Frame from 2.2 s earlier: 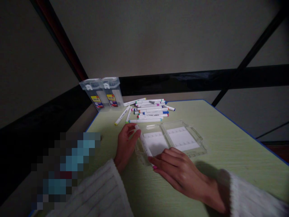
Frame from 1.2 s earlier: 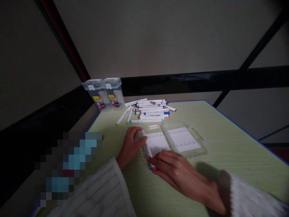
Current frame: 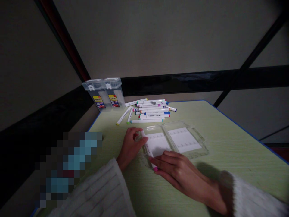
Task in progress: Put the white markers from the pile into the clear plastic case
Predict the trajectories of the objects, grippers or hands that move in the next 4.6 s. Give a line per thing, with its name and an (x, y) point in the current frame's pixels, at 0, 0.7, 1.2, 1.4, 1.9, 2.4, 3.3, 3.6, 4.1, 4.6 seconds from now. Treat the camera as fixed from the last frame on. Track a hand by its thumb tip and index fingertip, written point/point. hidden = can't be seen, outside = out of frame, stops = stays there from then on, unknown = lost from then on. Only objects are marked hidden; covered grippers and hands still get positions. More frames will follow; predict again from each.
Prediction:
right hand: (156, 173)/(149, 165) (155, 170)/(148, 166) (156, 168)/(150, 166) (156, 167)/(150, 166) (155, 169)/(150, 166) (160, 170)/(151, 174) (158, 170)/(150, 170) stops

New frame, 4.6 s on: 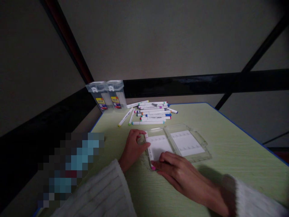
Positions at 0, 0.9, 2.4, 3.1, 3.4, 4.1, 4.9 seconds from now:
white marker with turquoise end: (148, 123) (149, 123) (149, 126) (153, 128) (154, 130) (148, 139) (149, 146)
left hand: (147, 144)/(146, 135) (134, 129)/(139, 123) (138, 129)/(140, 126) (137, 125)/(137, 125) (136, 124)/(137, 128) (133, 123)/(133, 131) (138, 125)/(139, 128)
right hand: (159, 171)/(153, 171) (158, 169)/(156, 174) (159, 171)/(153, 171) (161, 170)/(155, 170) (163, 167)/(157, 169) (172, 160)/(161, 157) (166, 171)/(155, 169)

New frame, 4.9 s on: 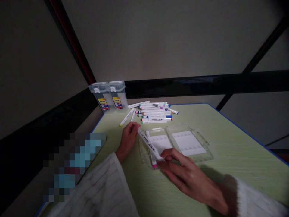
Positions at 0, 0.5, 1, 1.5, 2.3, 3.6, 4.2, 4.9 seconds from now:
white marker with turquoise end: (150, 145) (153, 148) (155, 150) (156, 150) (155, 148) (152, 145) (154, 146) (155, 147)
left hand: (139, 125)/(140, 127) (149, 134)/(146, 123) (152, 138)/(149, 125) (153, 140)/(152, 128) (153, 139)/(150, 126) (145, 129)/(141, 124) (149, 135)/(146, 125) (152, 137)/(148, 126)
right hand: (166, 170)/(156, 167) (163, 174)/(154, 168) (162, 176)/(154, 166) (162, 175)/(152, 162) (160, 175)/(152, 162) (164, 170)/(154, 164) (161, 169)/(152, 159) (160, 172)/(152, 160)

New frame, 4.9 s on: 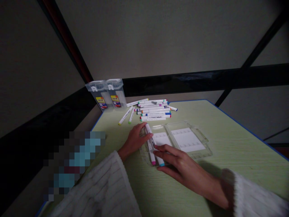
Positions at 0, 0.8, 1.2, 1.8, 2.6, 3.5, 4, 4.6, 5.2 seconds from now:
white marker with turquoise end: (154, 144) (155, 145) (155, 146) (154, 144) (158, 141) (203, 109) (211, 114) (211, 114) (214, 113)
left hand: (151, 134)/(147, 124) (152, 136)/(149, 124) (152, 136)/(149, 124) (152, 135)/(149, 124) (149, 134)/(145, 121) (142, 132)/(141, 128) (142, 132)/(141, 129) stops
right hand: (159, 168)/(152, 157) (159, 171)/(151, 157) (158, 172)/(151, 158) (158, 170)/(151, 157) (167, 156)/(158, 147) (210, 119)/(208, 115) (217, 120)/(215, 117) (219, 122)/(218, 120) (219, 120)/(220, 115)

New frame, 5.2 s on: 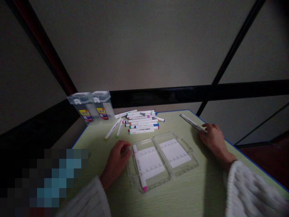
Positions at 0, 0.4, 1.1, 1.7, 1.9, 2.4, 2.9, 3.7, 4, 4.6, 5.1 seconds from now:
white marker with green end: (141, 131) (141, 131) (141, 131) (141, 131) (141, 131) (142, 135) (141, 137) stops
left hand: (129, 150)/(131, 147) (130, 150)/(131, 148) (129, 149)/(130, 147) (130, 143)/(131, 137) (134, 142)/(134, 136) (135, 143)/(136, 141) (133, 142)/(135, 143) (128, 142)/(130, 142) stops
right hand: (201, 130)/(202, 126) (187, 132)/(185, 130) (157, 179)/(155, 186) (156, 180)/(153, 187) (154, 182)/(152, 189) (154, 182)/(153, 188) (154, 182)/(154, 188) (155, 182)/(154, 188) (152, 189)/(155, 193) (151, 193)/(157, 197) (151, 193)/(157, 197)

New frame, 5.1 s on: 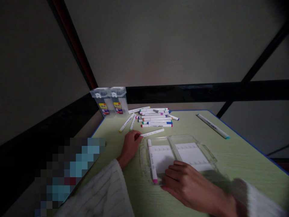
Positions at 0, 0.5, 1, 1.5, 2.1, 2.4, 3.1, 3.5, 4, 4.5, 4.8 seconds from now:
white marker with green end: (153, 133) (152, 131) (164, 135) (169, 139) (169, 139) (161, 141) (157, 144) (158, 146) (155, 153) stops
left hand: (141, 137)/(142, 136) (142, 134)/(141, 138) (150, 140)/(147, 143) (154, 144)/(151, 147) (161, 155)/(159, 154) (164, 163)/(160, 157) (167, 166)/(158, 161) (153, 147)/(150, 147) (152, 140)/(145, 131) (150, 139)/(144, 131) (150, 139)/(144, 131)
right hand: (163, 185)/(168, 189) (163, 187)/(168, 189) (165, 178)/(157, 168) (169, 168)/(163, 144) (170, 167)/(163, 144) (169, 168)/(159, 148) (167, 171)/(156, 156) (168, 173)/(157, 156) (165, 179)/(154, 164) (171, 179)/(165, 180) (172, 181)/(178, 193)

